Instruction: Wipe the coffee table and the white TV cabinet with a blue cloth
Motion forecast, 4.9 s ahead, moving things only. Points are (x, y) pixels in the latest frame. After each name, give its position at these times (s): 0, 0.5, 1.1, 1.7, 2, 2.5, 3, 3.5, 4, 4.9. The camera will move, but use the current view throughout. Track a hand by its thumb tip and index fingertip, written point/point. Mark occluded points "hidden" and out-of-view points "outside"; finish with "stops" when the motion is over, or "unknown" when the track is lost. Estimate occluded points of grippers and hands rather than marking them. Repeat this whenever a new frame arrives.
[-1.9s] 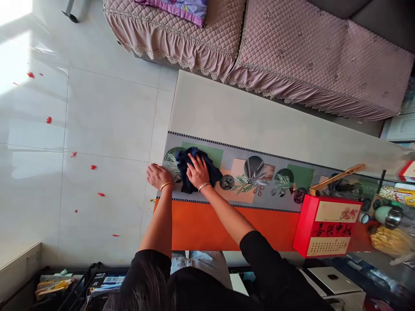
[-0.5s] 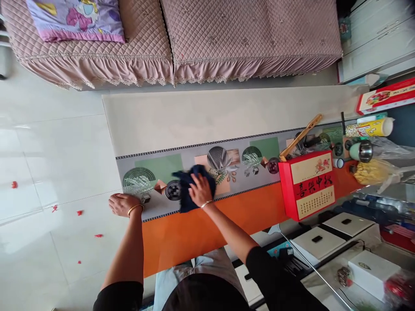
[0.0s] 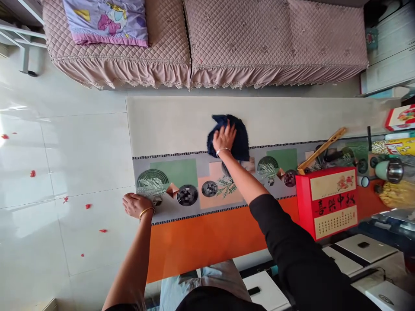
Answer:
dark blue cloth: (229, 138) (171, 171) (219, 121) (155, 114) (155, 114) (166, 114) (150, 154) (156, 146) (153, 130) (175, 196)
right hand: (218, 133)/(222, 127) (159, 179)/(154, 169) (208, 115)/(213, 106) (136, 114)/(137, 103) (147, 109)/(150, 100) (146, 107)/(150, 99) (132, 168)/(133, 162) (147, 150)/(146, 143) (138, 136)/(137, 125) (156, 191)/(157, 186)

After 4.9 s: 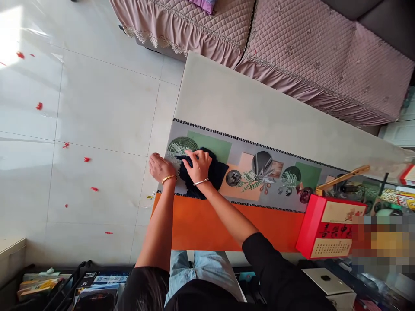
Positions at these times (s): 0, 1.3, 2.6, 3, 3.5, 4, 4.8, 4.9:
dark blue cloth: (202, 172) (204, 155) (252, 112) (200, 191) (259, 158) (224, 99) (173, 196) (169, 210)
left hand: (157, 157)/(160, 154) (158, 157)/(161, 154) (158, 158)/(160, 155) (158, 158)/(160, 155) (158, 158)/(160, 155) (156, 157)/(159, 155) (131, 182)/(138, 179) (132, 196)/(138, 195)
right hand: (184, 160)/(186, 156) (196, 137)/(192, 142) (240, 111)/(252, 102) (195, 204)/(193, 188) (251, 158)/(259, 144) (211, 99)/(217, 85) (163, 207)/(155, 195) (161, 222)/(151, 211)

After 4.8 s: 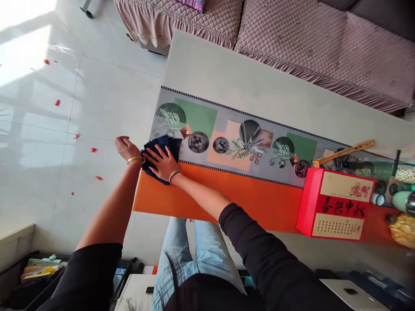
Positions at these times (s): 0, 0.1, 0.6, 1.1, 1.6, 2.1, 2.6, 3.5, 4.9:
dark blue cloth: (161, 158) (158, 172) (196, 207) (262, 179) (188, 203) (255, 158) (181, 163) (237, 174) (186, 211)
left hand: (123, 142)/(129, 140) (123, 156)/(129, 155) (135, 194)/(138, 191) (144, 185)/(142, 178) (143, 186)/(141, 178) (144, 186)/(141, 178) (143, 187)/(143, 179) (133, 201)/(136, 193) (144, 207)/(143, 202)
right hand: (151, 166)/(144, 154) (149, 182)/(140, 171) (191, 220)/(187, 206) (252, 175)/(267, 165) (185, 217)/(178, 202) (243, 161)/(253, 144) (176, 176)/(170, 161) (228, 172)/(236, 163) (187, 221)/(172, 218)

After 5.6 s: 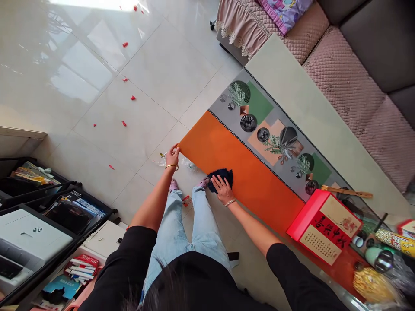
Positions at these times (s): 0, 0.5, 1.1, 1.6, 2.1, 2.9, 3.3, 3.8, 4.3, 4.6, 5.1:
dark blue cloth: (220, 180) (195, 155) (253, 202) (283, 212) (298, 173) (205, 154) (188, 148) (229, 189) (209, 165) (218, 175) (214, 170)
left hand: (179, 147)/(179, 144) (179, 144)/(176, 143) (177, 147)/(173, 142) (200, 153)/(192, 145) (199, 153)/(189, 146) (184, 166)/(180, 160) (167, 173)/(167, 168) (171, 189)/(173, 185) (198, 195)/(199, 190) (198, 186)/(197, 181) (195, 172)/(193, 164)
right hand: (218, 189)/(210, 178) (183, 165)/(184, 150) (245, 208)/(250, 195) (279, 207)/(293, 204) (291, 170)/(306, 163) (191, 158)/(199, 142) (181, 151)/(174, 141) (227, 196)/(220, 183) (205, 177)/(204, 162) (213, 184)/(207, 170) (211, 180)/(205, 167)

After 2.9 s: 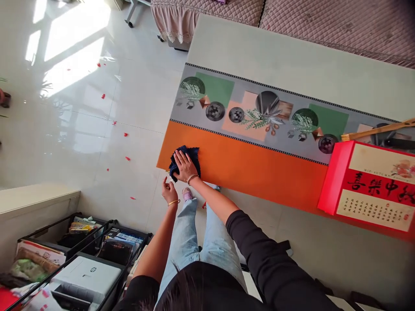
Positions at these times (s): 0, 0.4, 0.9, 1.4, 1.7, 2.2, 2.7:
dark blue cloth: (185, 162) (168, 163) (224, 185) (194, 171) (207, 177) (200, 173) (194, 170)
left hand: (170, 182)/(167, 177) (159, 193)/(160, 188) (167, 207)/(169, 202) (195, 203)/(196, 197) (192, 194)/(191, 189) (184, 182)/(180, 175) (186, 184)/(181, 176)
right hand: (173, 172)/(174, 154) (163, 169)/(153, 163) (225, 194)/(213, 183) (195, 183)/(187, 170) (205, 187)/(195, 176) (201, 184)/(191, 174) (195, 181)/(185, 171)

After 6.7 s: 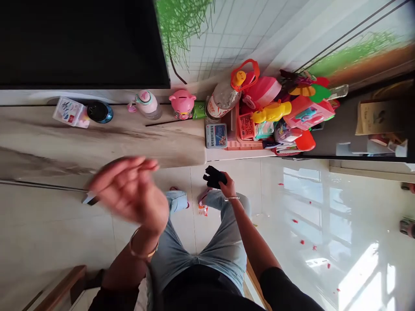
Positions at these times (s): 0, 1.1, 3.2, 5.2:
dark blue cloth: (215, 177) (218, 162) hidden (181, 150)
small box with blue printed lid: (216, 135) (224, 143) (178, 157) hidden
left hand: (170, 160)/(166, 148) (213, 133)/(215, 129) (189, 164)/(164, 152) (188, 158)/(172, 145)
right hand: (220, 183)/(218, 173) (224, 153)/(221, 156) unknown

